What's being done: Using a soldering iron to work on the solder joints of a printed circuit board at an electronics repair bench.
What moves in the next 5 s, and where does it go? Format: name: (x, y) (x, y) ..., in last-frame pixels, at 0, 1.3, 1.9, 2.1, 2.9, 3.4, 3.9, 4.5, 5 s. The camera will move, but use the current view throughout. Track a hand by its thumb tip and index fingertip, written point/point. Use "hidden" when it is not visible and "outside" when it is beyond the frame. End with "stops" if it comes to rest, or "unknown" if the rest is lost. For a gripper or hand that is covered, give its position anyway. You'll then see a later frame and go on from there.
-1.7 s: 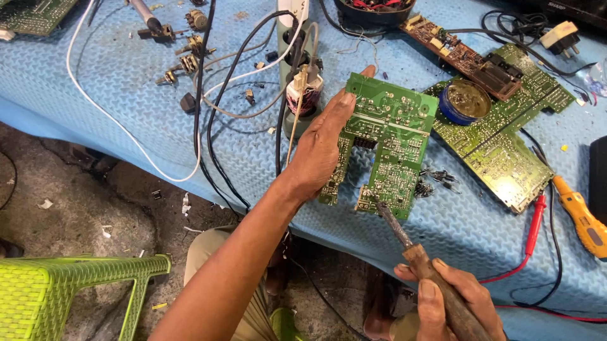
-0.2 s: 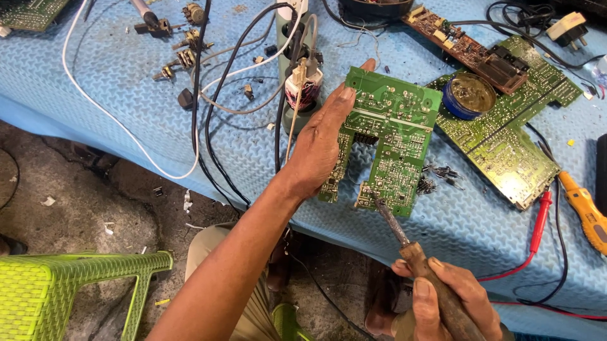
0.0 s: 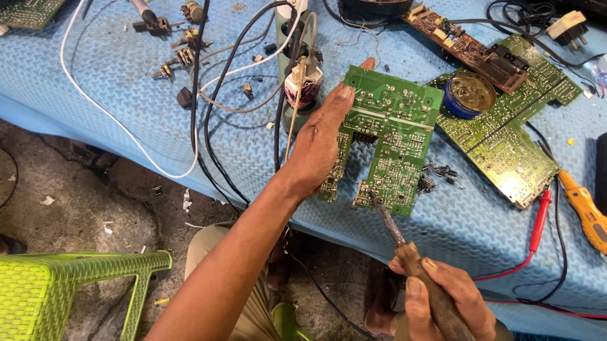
wooden-handled soldering iron: (417, 269) (451, 272) (577, 195) (563, 155) (554, 133) (487, 267) (439, 269) (415, 275) (430, 275)
left hand: (346, 101)/(347, 86) (357, 93)/(376, 71) (355, 89)/(375, 70) (355, 91)/(375, 72) (356, 98)/(344, 91) (362, 94)/(374, 77) (363, 95)/(382, 76) (359, 100)/(354, 89) (358, 99)/(344, 89)
right hand: (418, 279)/(427, 267) (454, 285)/(463, 264) (574, 185)/(583, 182) (560, 145)/(557, 142) (549, 118)/(541, 118) (492, 274)/(493, 255) (441, 278)/(449, 258) (410, 287)/(428, 272) (426, 288)/(441, 267)

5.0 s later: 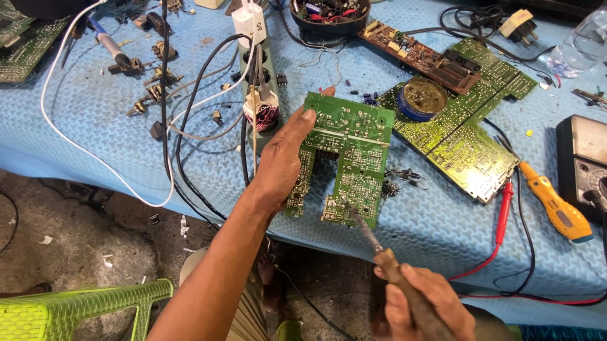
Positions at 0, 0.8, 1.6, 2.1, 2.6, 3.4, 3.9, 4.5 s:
wooden-handled soldering iron: (396, 276) (408, 265) (405, 269) (409, 269) (408, 268) (406, 267) stops
left hand: (310, 117)/(305, 107) (311, 117)/(319, 102) (312, 116)/(309, 105) (313, 113)/(331, 94) (313, 114)/(331, 94) (313, 113)/(331, 92) (311, 117)/(321, 101) (311, 114)/(333, 95)
right hand: (394, 289)/(405, 266) (412, 274)/(415, 256) (406, 279)/(411, 259) (412, 279)/(415, 260) (410, 278)/(413, 259) (409, 279)/(412, 259) (403, 278)/(408, 262) (402, 271)/(408, 256)

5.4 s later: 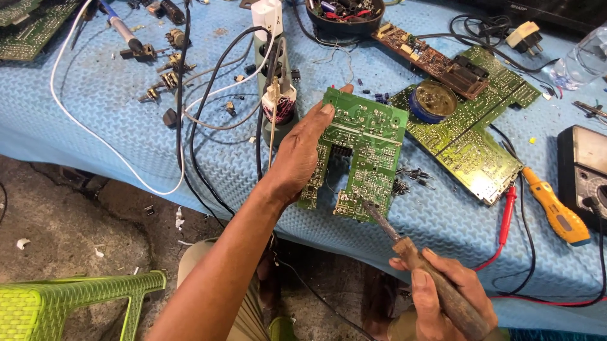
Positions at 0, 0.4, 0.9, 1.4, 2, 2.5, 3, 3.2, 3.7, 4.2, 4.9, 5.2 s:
left hand: (330, 108)/(350, 91) (331, 108)/(351, 90) (330, 109)/(350, 92) (328, 110)/(350, 92) (324, 110)/(349, 94) (329, 108)/(335, 98) (328, 109)/(352, 93) stops
right hand: (418, 271)/(424, 253) (420, 272)/(425, 254) (414, 276)/(422, 256) (406, 278)/(423, 261) (399, 258)/(410, 252) (424, 276)/(431, 260) (415, 276)/(427, 260) (416, 276)/(429, 260) (419, 278)/(431, 260) (416, 277)/(430, 260) (413, 274)/(428, 261) (412, 266)/(419, 252)

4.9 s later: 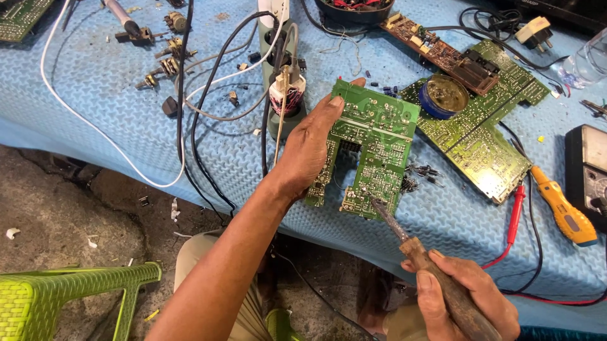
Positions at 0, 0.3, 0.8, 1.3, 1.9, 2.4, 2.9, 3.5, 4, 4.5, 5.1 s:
wooden-handled soldering iron: (426, 264) (426, 263) (419, 255) (421, 260) (453, 268) (441, 260) (431, 260) stops
left hand: (341, 103)/(358, 89) (339, 104)/(361, 88) (337, 106)/(340, 95) (334, 105)/(340, 99) (330, 97)/(354, 80) stops
right hand: (423, 274)/(438, 262) (423, 267)/(431, 253) (403, 252)/(414, 244) (402, 261)/(414, 249) (440, 275)/(456, 254) (437, 269)/(447, 250) (430, 270)/(438, 250) (429, 269)/(438, 249) (429, 271)/(437, 251) (431, 270)/(438, 251) (424, 272)/(434, 253)

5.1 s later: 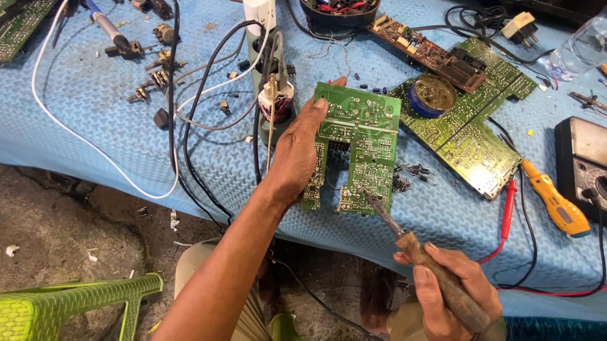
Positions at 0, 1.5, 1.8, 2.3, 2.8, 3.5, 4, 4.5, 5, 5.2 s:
wooden-handled soldering iron: (422, 258) (422, 261) (421, 262) (422, 258) (430, 259) (500, 127) (486, 121) (481, 231) (428, 260) (422, 258)
left hand: (323, 105)/(342, 86) (324, 104)/(346, 83) (323, 104)/(345, 84) (322, 105)/(345, 86) (324, 104)/(348, 85) (322, 104)/(323, 97) (322, 106)/(338, 89) (324, 104)/(346, 84) (327, 104)/(346, 85) (327, 104)/(342, 89)
right hand: (419, 270)/(428, 250) (415, 277)/(431, 258) (414, 275)/(429, 258) (413, 271)/(428, 252) (417, 272)/(433, 252) (482, 126)/(495, 113) (473, 113)/(474, 108) (472, 232)/(479, 211) (426, 272)/(433, 249) (420, 268)/(428, 245)

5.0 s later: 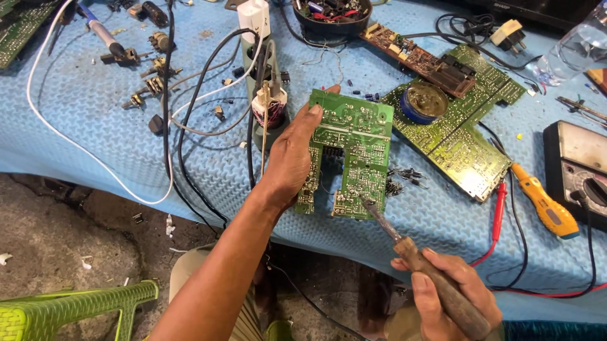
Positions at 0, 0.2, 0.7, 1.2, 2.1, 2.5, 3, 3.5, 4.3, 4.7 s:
wooden-handled soldering iron: (420, 263) (414, 261) (414, 262) (415, 263) (419, 261) (409, 256) (425, 262) (443, 268) (403, 273) (398, 274)
right hand: (418, 275)/(425, 252) (413, 271)/(420, 249) (413, 276)/(420, 251) (415, 274)/(422, 252) (410, 274)/(423, 250) (388, 259)/(394, 246) (410, 270)/(421, 249) (432, 279)/(448, 257) (402, 284)/(411, 263) (399, 283)/(408, 263)

